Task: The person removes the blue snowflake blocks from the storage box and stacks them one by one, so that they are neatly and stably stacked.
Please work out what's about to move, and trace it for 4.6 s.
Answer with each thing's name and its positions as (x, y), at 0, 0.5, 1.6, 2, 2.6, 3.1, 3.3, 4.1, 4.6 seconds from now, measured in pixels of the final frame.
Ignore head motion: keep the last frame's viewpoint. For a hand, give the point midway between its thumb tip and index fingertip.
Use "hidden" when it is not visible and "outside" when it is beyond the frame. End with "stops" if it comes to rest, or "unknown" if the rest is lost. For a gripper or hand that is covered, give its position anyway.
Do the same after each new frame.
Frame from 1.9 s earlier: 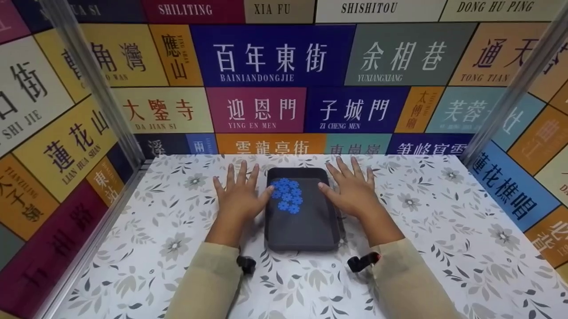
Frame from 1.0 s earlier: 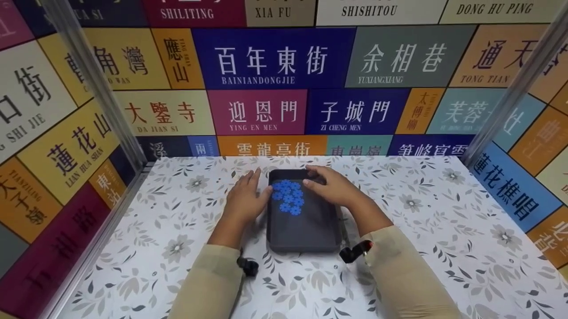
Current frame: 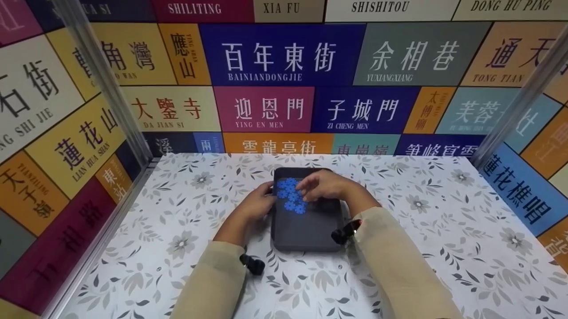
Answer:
blue snowflake block: (300, 208) (300, 208) (300, 208) (301, 204) (309, 193) (337, 189) (344, 189) (358, 197) (358, 198)
right hand: (307, 191) (307, 198) (307, 203) (306, 199) (318, 184) (345, 181) (353, 182) (367, 188) (366, 190)

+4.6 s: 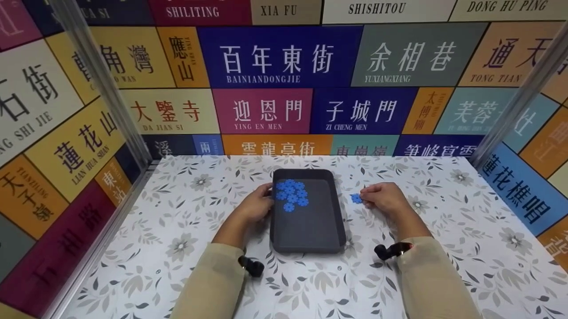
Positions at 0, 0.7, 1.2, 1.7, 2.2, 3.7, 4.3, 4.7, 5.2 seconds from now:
blue snowflake block: (303, 202) (303, 202) (303, 202) (303, 202) (303, 202) (302, 202) (301, 195) (313, 186) (340, 184)
right hand: (366, 191) (356, 184) (339, 176) (317, 166) (309, 173) (308, 198) (306, 190) (320, 177) (349, 176)

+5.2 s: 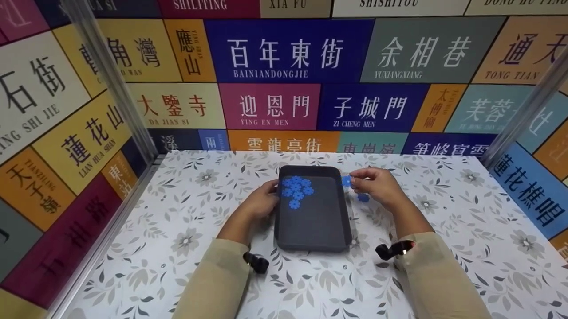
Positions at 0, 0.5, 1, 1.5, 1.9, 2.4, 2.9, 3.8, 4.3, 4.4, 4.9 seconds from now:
blue snowflake block: (347, 182) (365, 191) (363, 196) stops
right hand: (356, 174) (374, 183) (373, 188) (372, 189) (372, 189) (363, 181) (342, 172) (318, 164) (313, 178) (313, 180) (313, 186)

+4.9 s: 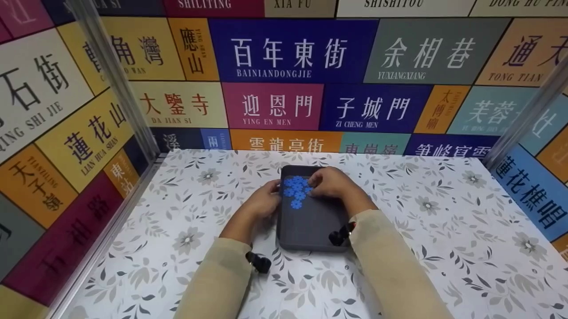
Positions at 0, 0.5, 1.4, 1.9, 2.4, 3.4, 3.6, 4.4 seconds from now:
blue snowflake block: (309, 191) (309, 190) (314, 168) (348, 165) (365, 179) (366, 196) stops
right hand: (315, 186) (313, 187) (321, 160) (356, 159) (374, 173) (377, 188) stops

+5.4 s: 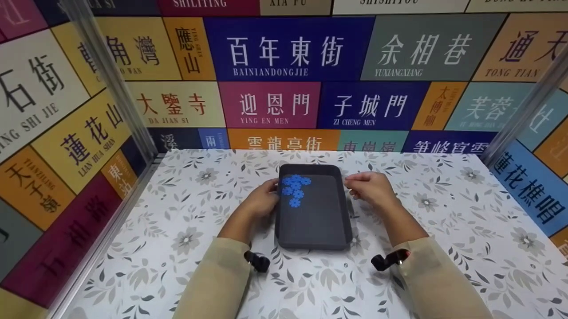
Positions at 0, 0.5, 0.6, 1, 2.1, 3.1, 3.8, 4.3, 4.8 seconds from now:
blue snowflake block: (305, 181) (305, 181) (305, 181) (305, 181) (305, 181) (306, 181) (309, 181) (338, 170) (361, 177)
right hand: (351, 177) (329, 163) (325, 162) (317, 161) (312, 171) (312, 177) (317, 174) (346, 163) (369, 171)

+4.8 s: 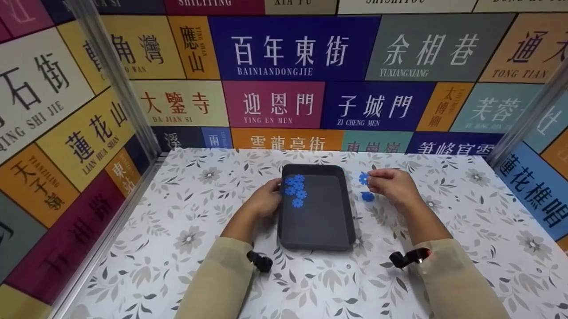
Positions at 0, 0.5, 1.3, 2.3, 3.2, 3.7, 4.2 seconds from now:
blue snowflake block: (365, 178) (370, 191) (368, 195) (367, 195) hidden hidden hidden
right hand: (373, 172) (379, 184) (378, 187) (370, 178) (316, 158) (306, 165) (300, 181)

